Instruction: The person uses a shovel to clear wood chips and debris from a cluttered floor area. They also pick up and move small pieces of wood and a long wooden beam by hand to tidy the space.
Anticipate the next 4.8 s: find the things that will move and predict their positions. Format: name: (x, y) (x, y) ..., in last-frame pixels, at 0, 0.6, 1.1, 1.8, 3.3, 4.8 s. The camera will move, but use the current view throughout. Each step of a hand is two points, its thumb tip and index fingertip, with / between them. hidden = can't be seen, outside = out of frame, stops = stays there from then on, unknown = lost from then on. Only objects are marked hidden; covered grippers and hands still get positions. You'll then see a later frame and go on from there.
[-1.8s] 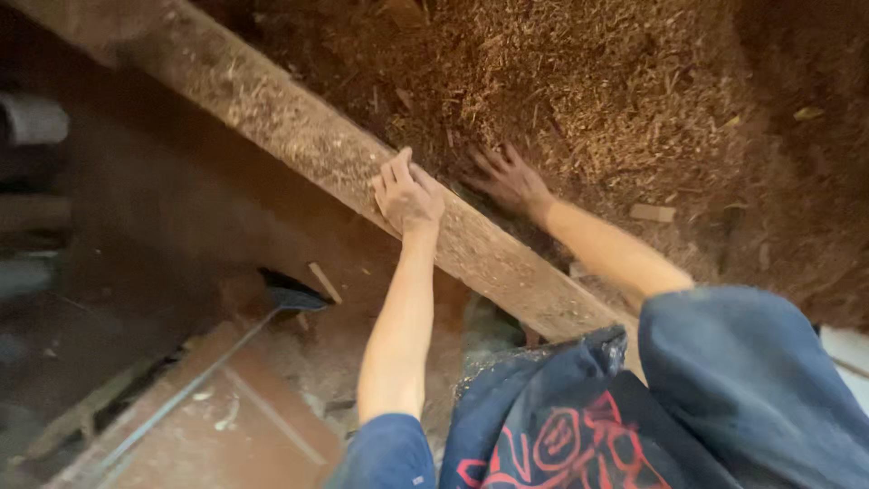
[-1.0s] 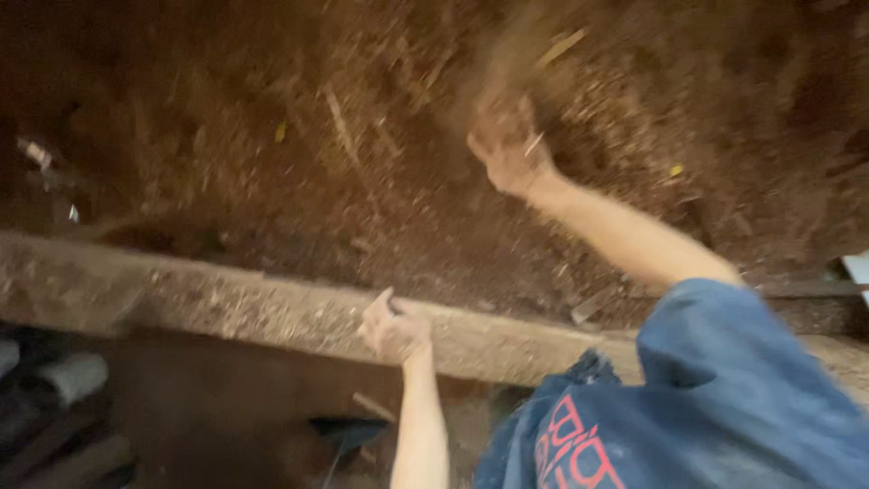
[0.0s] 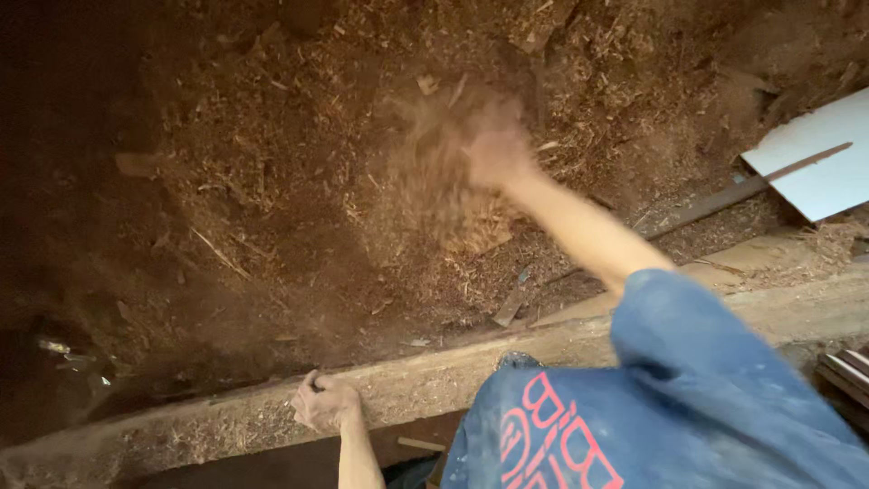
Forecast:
clump of wood shavings: (441, 170) (475, 211) (505, 166) (479, 156) hidden hidden
left hand: (315, 380)/(313, 373) (435, 277)/(416, 258) (516, 209)/(492, 197) (486, 227)/(480, 221) (260, 424)/(252, 423) (289, 394)/(286, 399)
right hand: (478, 173)/(452, 130) (521, 202)/(520, 151) (525, 184)/(530, 151) (512, 162)/(521, 148) (207, 251)/(178, 216) (354, 331)/(354, 315)

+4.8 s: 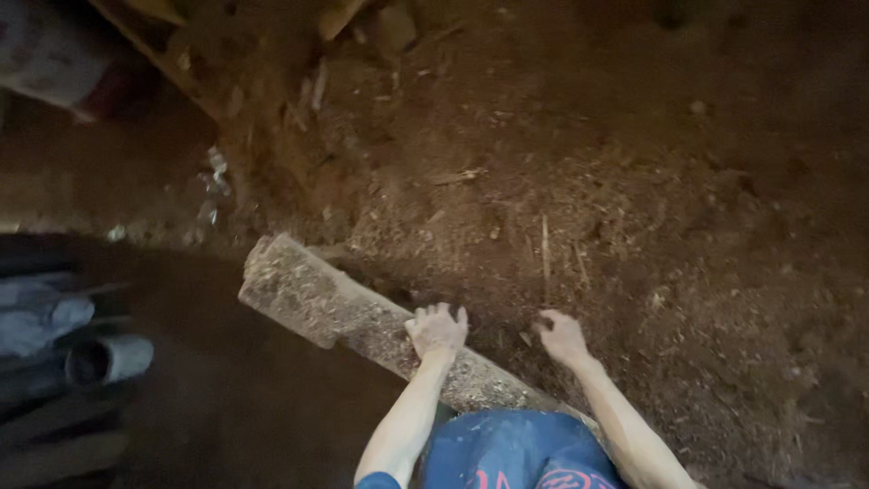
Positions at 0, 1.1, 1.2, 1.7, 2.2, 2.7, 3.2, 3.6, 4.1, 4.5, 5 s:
left hand: (465, 310)/(447, 309) (490, 262)/(476, 244) (492, 262)/(476, 249) (524, 277)/(515, 263) (509, 298)/(508, 289) (421, 346)/(410, 327) (470, 340)/(471, 325) (306, 486)/(297, 478) outside outside outside
right hand: (535, 321)/(540, 310) (436, 147)/(434, 113) (486, 144)/(474, 126) (602, 237)/(614, 224) (520, 320)/(528, 303) (584, 342)/(596, 339) (536, 361)/(548, 349) (378, 364)/(367, 342) (479, 393)/(474, 385) outside (705, 484)/(705, 472)

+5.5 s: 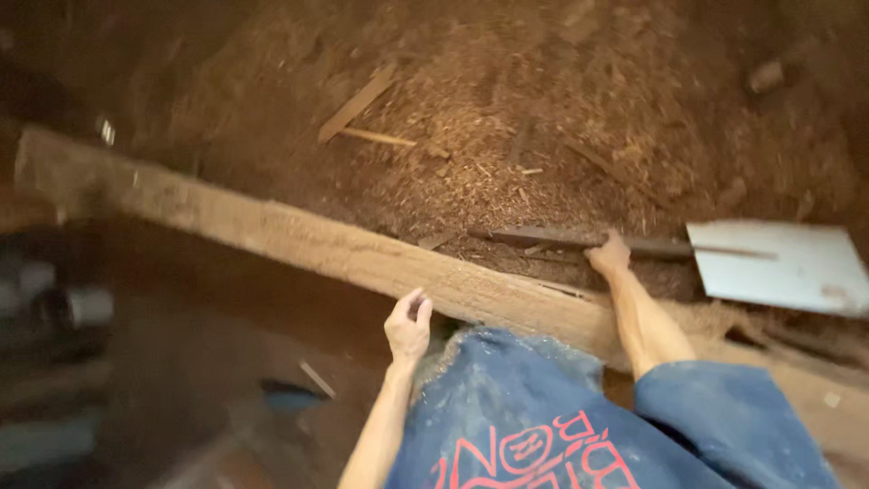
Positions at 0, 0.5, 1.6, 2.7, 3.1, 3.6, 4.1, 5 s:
wooden shovel with flat pale blade: (686, 251) (573, 276) (470, 272) (263, 247) (325, 198) (116, 300) (222, 189) (357, 109)
left hand: (426, 299)/(417, 288) (408, 234)/(403, 225) (373, 472)/(309, 426) (346, 377)/(336, 375) (317, 359)/(308, 357) (284, 340)/(277, 337) (260, 379)/(262, 380) (292, 243)/(286, 232)
right hand: (585, 245)/(604, 219) (518, 247)/(527, 236) (473, 262)/(503, 228) (401, 263)/(375, 234) (412, 258)/(414, 217) (285, 279)/(276, 257) (332, 234)/(336, 213) (431, 196)/(445, 175)

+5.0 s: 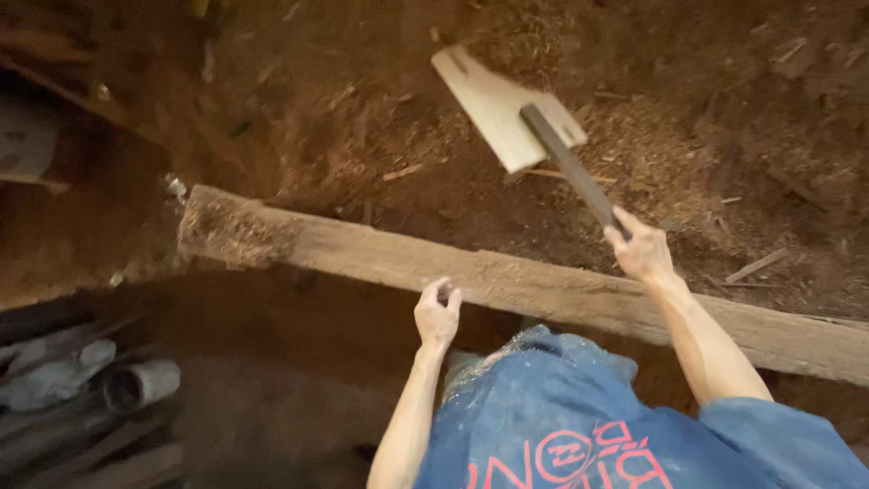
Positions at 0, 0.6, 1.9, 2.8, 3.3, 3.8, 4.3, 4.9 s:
wooden shovel with flat pale blade: (557, 149) (662, 134) (715, 129) (769, 170) stops
flat brown wooden slat: (556, 153) (556, 153) (556, 153) (556, 153) (556, 153) (556, 153) (556, 153) (592, 150)
crumpled grey scrap: hidden (538, 39) (538, 39) (538, 39) (551, 46) (851, 131) hidden hidden
left hand: (456, 291)/(446, 281) (503, 260)/(498, 244) (517, 260)/(512, 247) (532, 272)/(528, 257) (530, 281)/(521, 272) (500, 294)/(490, 287) (536, 278)/(524, 265) (531, 275)/(513, 263)
right hand: (607, 230)/(617, 206) (661, 259)/(677, 235) (711, 230)/(730, 211) (610, 249)/(616, 243) (562, 50)/(576, 62) (749, 165)/(744, 177) (636, 277)/(649, 265) (570, 178)/(562, 153)

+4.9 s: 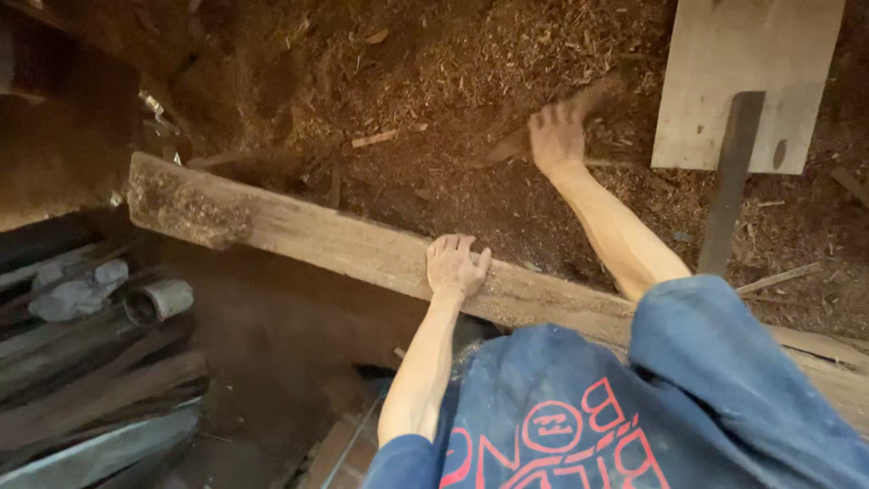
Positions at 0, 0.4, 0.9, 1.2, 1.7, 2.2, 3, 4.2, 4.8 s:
wooden shovel with flat pale blade: (730, 174) (730, 174) (730, 174) (730, 174) (730, 174) (730, 174) (730, 174) outside outside
flat brown wooden slat: (557, 120) (497, 185) (467, 82) (509, 192) (405, 173) (310, 188) hidden hidden hidden
thin light wooden stick: (604, 164) (581, 179) (552, 198) (535, 209) (488, 204) (438, 208) outside stops
left hand: (488, 253)/(472, 239) (492, 254)/(482, 249) (507, 243)/(497, 242) (521, 249)/(509, 247) (371, 205)/(358, 200) (391, 201)/(385, 200) (470, 188)/(462, 183) (400, 39)/(380, 44) outside
right hand: (539, 146)/(532, 117) (528, 198)/(531, 175) (518, 96)/(527, 65) (526, 163)/(538, 156) (458, 168)/(465, 132) (414, 177)/(417, 164) (725, 193)/(774, 169) (545, 224)/(546, 181) (396, 119)/(396, 74)

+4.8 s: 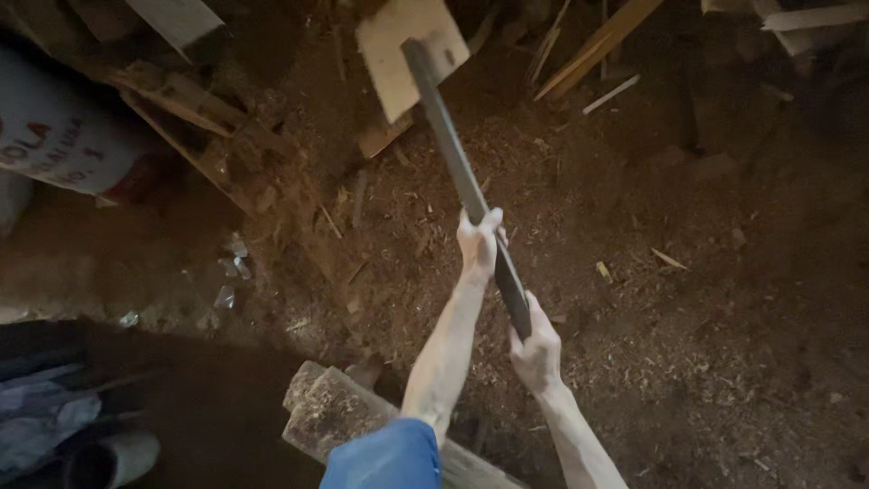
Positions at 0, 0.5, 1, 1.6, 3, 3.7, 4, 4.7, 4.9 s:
wooden shovel with flat pale blade: (432, 102) (465, 108) (549, 199) (511, 144) (685, 277) outside stops
orange-brown wooden plank: (604, 43) (604, 43) (604, 43) (604, 43) (604, 43) (604, 43) (678, 107) (847, 225) (782, 198)
left hand: (497, 214)/(486, 209) (517, 237)/(492, 219) (572, 344)/(533, 307) (549, 304)/(511, 257) (649, 475)/(635, 398) (639, 311)/(616, 277) (577, 359)/(563, 316) (627, 343)/(605, 306) (618, 362)/(600, 336)
right hand: (512, 324)/(531, 293) (505, 324)/(527, 287) (534, 435)/(560, 397) (541, 396)/(540, 359) outside (678, 301)/(722, 282) (583, 183)/(609, 154) (738, 234)/(744, 199) (715, 205)/(720, 167)

